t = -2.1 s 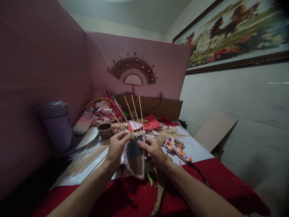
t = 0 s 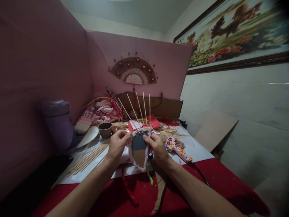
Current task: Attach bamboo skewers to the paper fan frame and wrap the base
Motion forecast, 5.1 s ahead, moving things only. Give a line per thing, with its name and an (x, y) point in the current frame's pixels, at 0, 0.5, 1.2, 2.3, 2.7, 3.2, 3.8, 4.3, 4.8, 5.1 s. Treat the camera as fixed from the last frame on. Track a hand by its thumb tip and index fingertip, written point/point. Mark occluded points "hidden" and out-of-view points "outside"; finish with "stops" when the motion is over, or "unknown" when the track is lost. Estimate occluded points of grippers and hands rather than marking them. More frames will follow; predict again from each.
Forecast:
left hand: (133, 132)/(131, 137) (137, 136)/(135, 137) (137, 136)/(136, 137) (125, 138)/(128, 136) (126, 139)/(128, 137) (130, 140)/(130, 136) (131, 138)/(129, 135) (134, 134)/(132, 133) (129, 132)/(127, 141) (132, 130)/(130, 138)

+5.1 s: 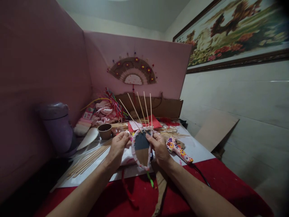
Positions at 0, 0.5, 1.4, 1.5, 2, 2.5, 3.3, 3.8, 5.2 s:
pink-trimmed cardboard fan with bamboo skewers: (142, 148) (141, 147) (134, 145) (134, 145) (135, 145) (134, 144) stops
left hand: (131, 132)/(130, 140) (140, 139)/(141, 143) (140, 140)/(138, 140) (140, 141)/(138, 140) (141, 142)/(140, 143) stops
right hand: (147, 134)/(145, 138) (145, 134)/(146, 140) (140, 145)/(138, 146) (140, 145)/(138, 147) (144, 140)/(143, 144) (141, 143)/(141, 146) (149, 135)/(149, 144) (141, 143)/(138, 143) (141, 143)/(139, 143)

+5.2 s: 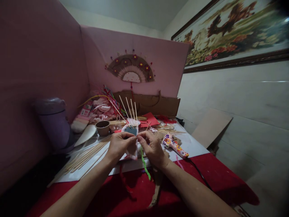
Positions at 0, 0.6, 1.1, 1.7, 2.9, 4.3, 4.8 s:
right hand: (139, 138)/(137, 139) (136, 140)/(139, 142) (138, 138)/(141, 142) (140, 134)/(139, 138) (137, 140)/(142, 142) (142, 132)/(142, 137) (141, 133)/(142, 138)

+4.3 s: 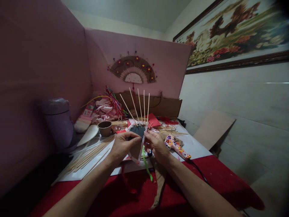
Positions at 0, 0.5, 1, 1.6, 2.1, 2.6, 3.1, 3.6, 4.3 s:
pink-trimmed cardboard fan with bamboo skewers: (137, 141) (137, 141) (140, 137) (140, 137) (140, 136) (143, 135) (140, 136) (133, 135) (137, 145)
left hand: (142, 139)/(141, 139) (142, 138)/(140, 139) (130, 127)/(127, 132) (128, 127)/(126, 130) (128, 127)/(122, 133) (130, 130)/(127, 127) (130, 125)/(134, 130) (133, 129)/(134, 126) (130, 125)/(130, 125)
right hand: (144, 133)/(144, 138) (143, 134)/(144, 138) (147, 131)/(148, 136) (148, 130)/(149, 135) (148, 130)/(150, 136) (150, 129)/(153, 134) (147, 130)/(148, 135) (154, 127)/(152, 132) (139, 139)/(139, 135)

